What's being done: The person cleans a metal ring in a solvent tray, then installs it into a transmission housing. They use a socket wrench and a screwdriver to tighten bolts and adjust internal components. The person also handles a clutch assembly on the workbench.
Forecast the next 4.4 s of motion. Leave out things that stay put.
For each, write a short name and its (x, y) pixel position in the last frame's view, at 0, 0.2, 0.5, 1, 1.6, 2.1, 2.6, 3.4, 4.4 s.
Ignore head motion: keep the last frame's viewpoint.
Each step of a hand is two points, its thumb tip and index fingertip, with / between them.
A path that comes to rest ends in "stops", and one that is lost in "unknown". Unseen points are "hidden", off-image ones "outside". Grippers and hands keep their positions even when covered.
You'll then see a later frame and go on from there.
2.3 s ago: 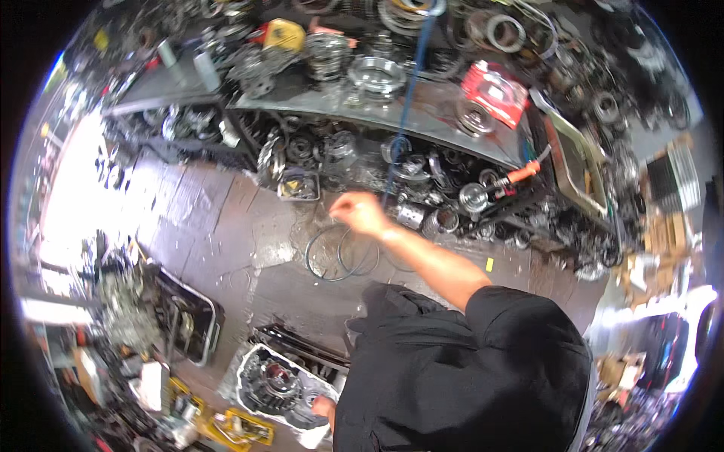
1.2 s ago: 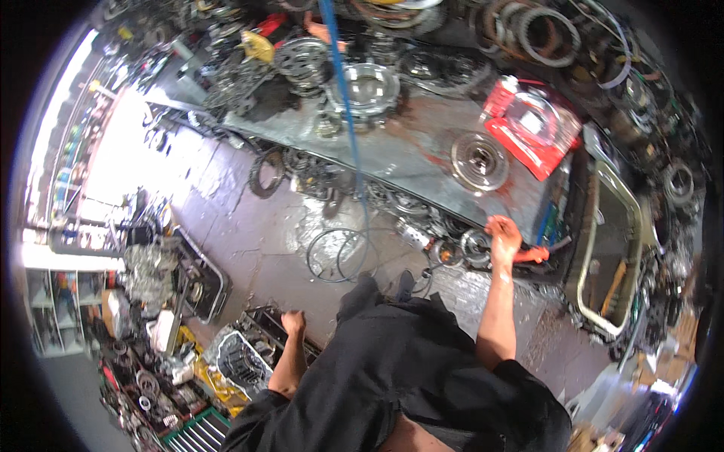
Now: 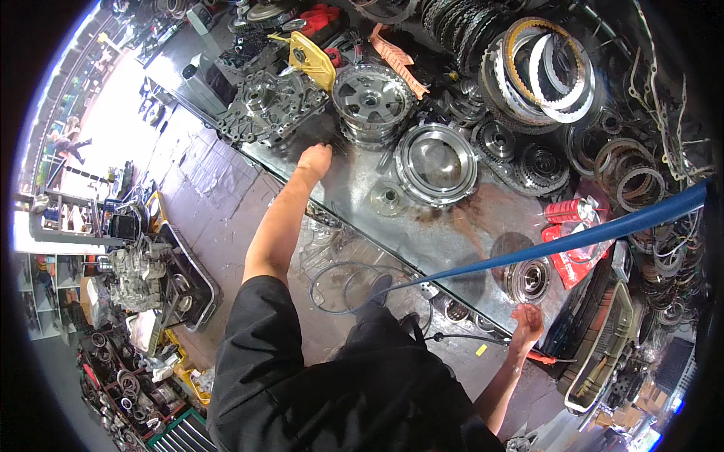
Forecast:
small dark bolts: hidden hidden (349, 146) hidden hidden (587, 321) (601, 325) (599, 323) (597, 333)
wooden-handled brush: (590, 383) (590, 383) (590, 383) (590, 383) (590, 383) (590, 383) (599, 373) (620, 343) (608, 355)
left hand: (326, 153)/(324, 153) (338, 153)/(339, 149) (341, 155)/(341, 152) (302, 193)/(306, 176) (610, 340)/(617, 323) (595, 319)/(597, 313) (610, 311)/(608, 320) (604, 321)/(606, 318) (602, 331)/(606, 324)
right hand: (521, 308)/(524, 307) (519, 309)/(522, 308) (517, 303)/(521, 302) (534, 326)/(538, 325) (604, 334)/(604, 333) (605, 314)/(601, 313) (586, 362)/(592, 353) (609, 328)/(614, 325) (600, 350)/(601, 345)

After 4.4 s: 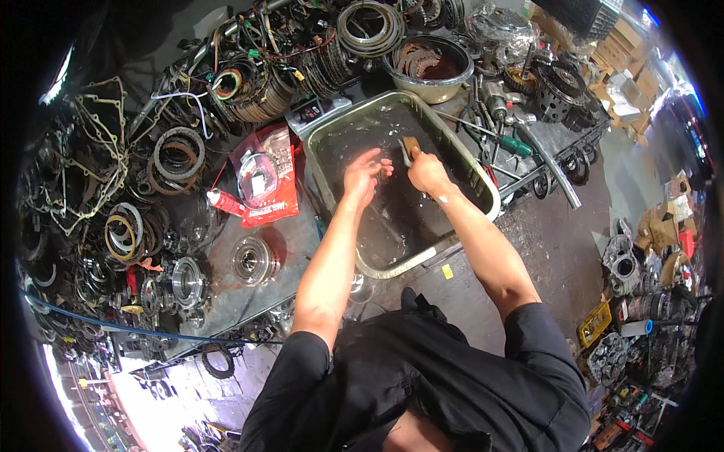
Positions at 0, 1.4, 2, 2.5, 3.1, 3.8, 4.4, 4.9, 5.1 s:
small dark bolts: (381, 168) hidden (256, 397) (247, 392) (260, 387) (257, 384) (250, 382) (253, 385) (251, 390)
wooden-handled brush: (414, 156) (435, 190) stops
orange air blow gun: (327, 277) (327, 277) (347, 258) (257, 397) (276, 406) (259, 396) (249, 402) (248, 401) (253, 404)
left hand: (378, 162)/(378, 150) (361, 212)/(366, 199) (246, 394)/(243, 391) (236, 390)/(236, 386) (254, 385)/(256, 382) (252, 382)/(253, 377) (251, 382)/(248, 376) (252, 384)/(252, 379) (244, 387)/(244, 380)
right hand: (415, 163)/(415, 158) (383, 286)/(384, 280) (341, 244)/(356, 236) (265, 394)/(262, 385) (287, 397)/(283, 390) (268, 388)/(271, 379) (266, 392)/(272, 384) (274, 392)/(271, 386) (281, 391)/(276, 383)

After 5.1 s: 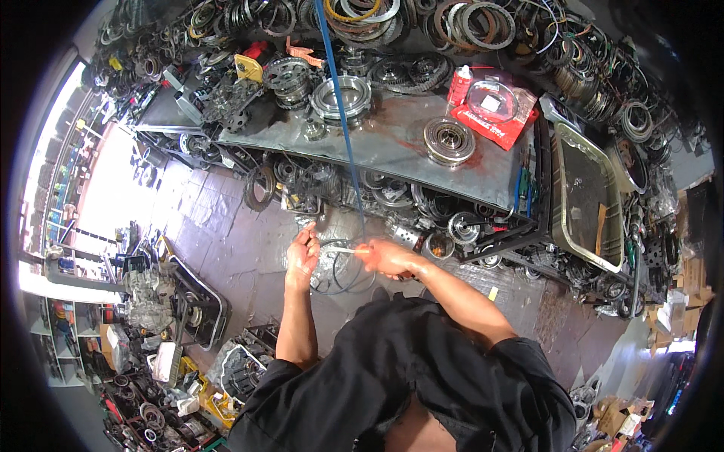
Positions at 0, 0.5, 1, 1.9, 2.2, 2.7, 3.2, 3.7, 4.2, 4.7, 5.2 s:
small dark bolts: (309, 238) hidden hidden (340, 235) (338, 285) (312, 340) (282, 410) (280, 397) (276, 393) (270, 390) (268, 389)
orange air blow gun: (366, 252) (364, 248) (375, 241) (452, 205) (507, 206) (432, 286) hidden hidden hidden hidden hidden
left hand: (305, 229)/(311, 222) (322, 251)/(331, 234) (303, 224)/(306, 213) (338, 225)/(339, 212) (343, 285)/(338, 268) (315, 350)/(299, 329) (278, 408)/(274, 404) (276, 392)/(277, 394) (272, 392)/(274, 389) (268, 389)/(267, 387) (267, 388)/(266, 386)
right hand: (369, 263)/(364, 252) (369, 262)/(371, 253) (364, 258)/(364, 250) (445, 205)/(446, 200) (516, 197)/(511, 196) (319, 327)/(315, 324) (247, 381)/(247, 379) (262, 363)/(261, 363) (264, 365)/(263, 365) (263, 368)/(262, 362) (265, 365)/(263, 359)

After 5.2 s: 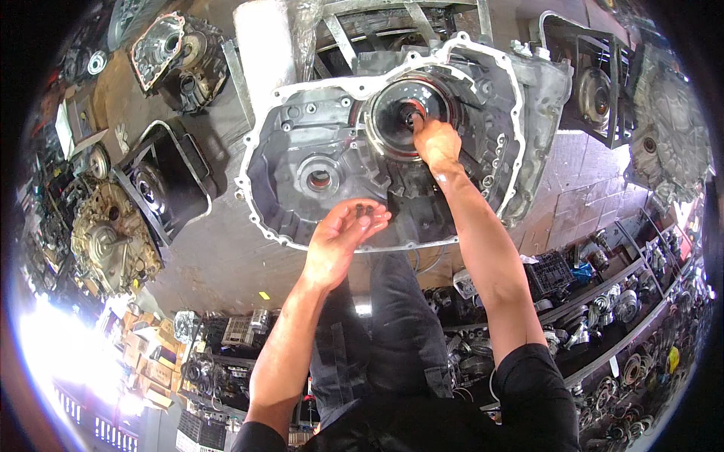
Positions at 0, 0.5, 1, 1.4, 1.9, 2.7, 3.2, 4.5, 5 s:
small dark bolts: (364, 211) (383, 177) (353, 180) (350, 183) (342, 186) (346, 186) (351, 187) (426, 153) (419, 125)
left hand: (368, 218)/(376, 205) (381, 182)/(381, 170) (357, 184)/(361, 177) (353, 189)/(358, 182) (346, 191)/(350, 183) (350, 191)/(354, 184) (354, 191)/(358, 184) (382, 179)/(386, 159) (356, 200)/(359, 189)
right hand: (421, 124)/(430, 126) (394, 187)/(391, 180) (426, 130)/(427, 123) (422, 125)/(425, 119) (422, 124)/(425, 118) (415, 120)/(422, 114) (411, 115)/(421, 118) (422, 160)/(421, 152) (419, 129)/(424, 126)

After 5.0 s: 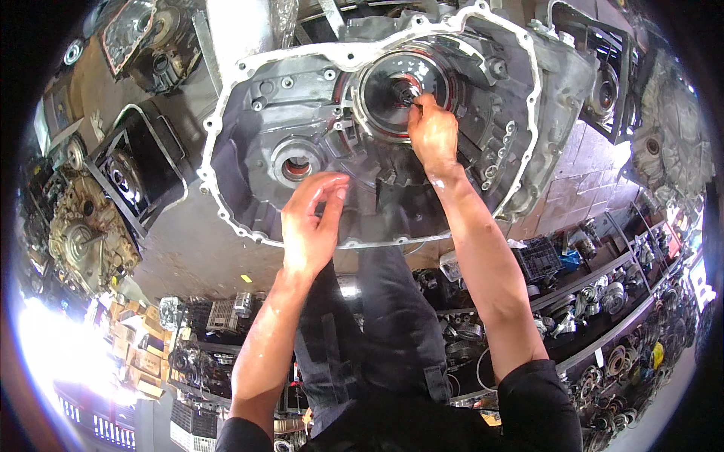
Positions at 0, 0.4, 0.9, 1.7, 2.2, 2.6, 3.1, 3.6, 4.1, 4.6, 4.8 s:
left hand: (341, 190)/(343, 177) (343, 191)/(347, 179) (336, 192)/(340, 180) (338, 188)/(344, 178) (337, 186)/(343, 175) (331, 204)/(336, 192) (308, 166)/(308, 157) (372, 199)/(367, 207) (364, 359)/(367, 358) (305, 434)/(305, 433) (286, 441)/(287, 440)
right hand: (413, 108)/(419, 104) (408, 109)/(419, 101) (407, 101)/(418, 105) (404, 99)/(417, 110) (404, 103)/(412, 115) (410, 133)/(414, 153) (466, 402)/(465, 392) (250, 365)/(248, 359) (213, 369)/(212, 366) (225, 402)/(224, 400) (226, 404)/(225, 401)

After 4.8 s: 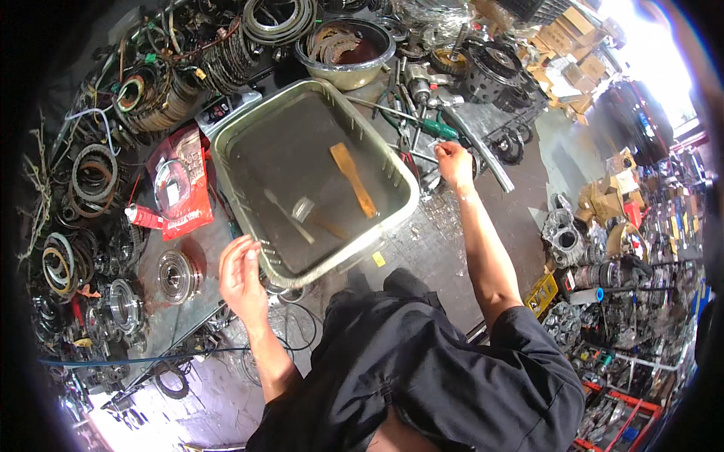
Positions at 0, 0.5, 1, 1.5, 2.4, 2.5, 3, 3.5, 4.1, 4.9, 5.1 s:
chrome deep socket: hidden hidden (410, 135) (447, 143) (421, 114) (419, 122) (426, 136) (426, 136) (426, 136) hidden hidden
steel socket extension bar: hidden (404, 69) (404, 69) (404, 69) (404, 69) (404, 69) (390, 85) (382, 87) (408, 62) (427, 87) (424, 114)
slim chrome deep socket: hidden (379, 142) (379, 142) (379, 142) (379, 142) (379, 142) (379, 142) (379, 142) (358, 114) (433, 127) (421, 176)
left hand: (249, 255)/(249, 245) (324, 184)/(323, 172) (402, 109)/(405, 114) (460, 130)/(455, 127) (443, 114)/(434, 115) (437, 120)/(426, 120) (378, 163)/(378, 169) (367, 153)/(367, 156) (359, 134)/(355, 138) (413, 158)/(409, 157) (404, 200)/(400, 193)
right hand: (437, 147)/(438, 146) (403, 116)/(410, 116) (432, 135)/(431, 137) (453, 120)/(459, 138) (487, 112)/(496, 126) (479, 107)/(483, 121) (390, 70)/(388, 74) (389, 81)/(386, 82) (410, 63)/(406, 61) (435, 97)/(415, 99) (430, 128)/(409, 131)

